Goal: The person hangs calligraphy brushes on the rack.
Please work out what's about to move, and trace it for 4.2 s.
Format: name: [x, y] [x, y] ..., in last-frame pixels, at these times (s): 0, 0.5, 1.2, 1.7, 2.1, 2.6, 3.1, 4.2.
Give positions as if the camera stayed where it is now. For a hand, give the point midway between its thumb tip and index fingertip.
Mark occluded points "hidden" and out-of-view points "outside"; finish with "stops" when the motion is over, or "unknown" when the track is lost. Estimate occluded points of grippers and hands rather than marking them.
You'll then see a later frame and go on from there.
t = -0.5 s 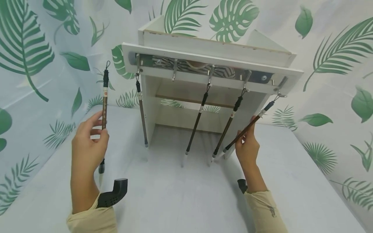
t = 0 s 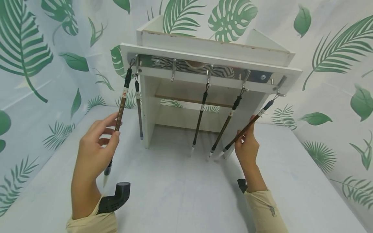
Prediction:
light brown calligraphy brush: [118, 123] [141, 119] [146, 119] [145, 119] [146, 119] [145, 116] [148, 116] [152, 120]
left hand: [125, 122] [143, 128] [147, 129] [147, 129] [146, 129] [146, 128] [150, 128] [152, 130]

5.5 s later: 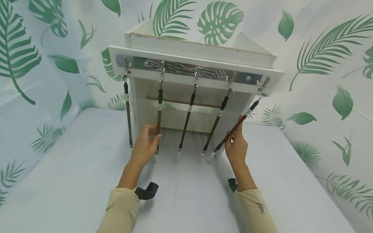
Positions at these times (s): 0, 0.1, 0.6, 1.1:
right hand: [241, 124] [240, 123] [238, 129] [241, 138]

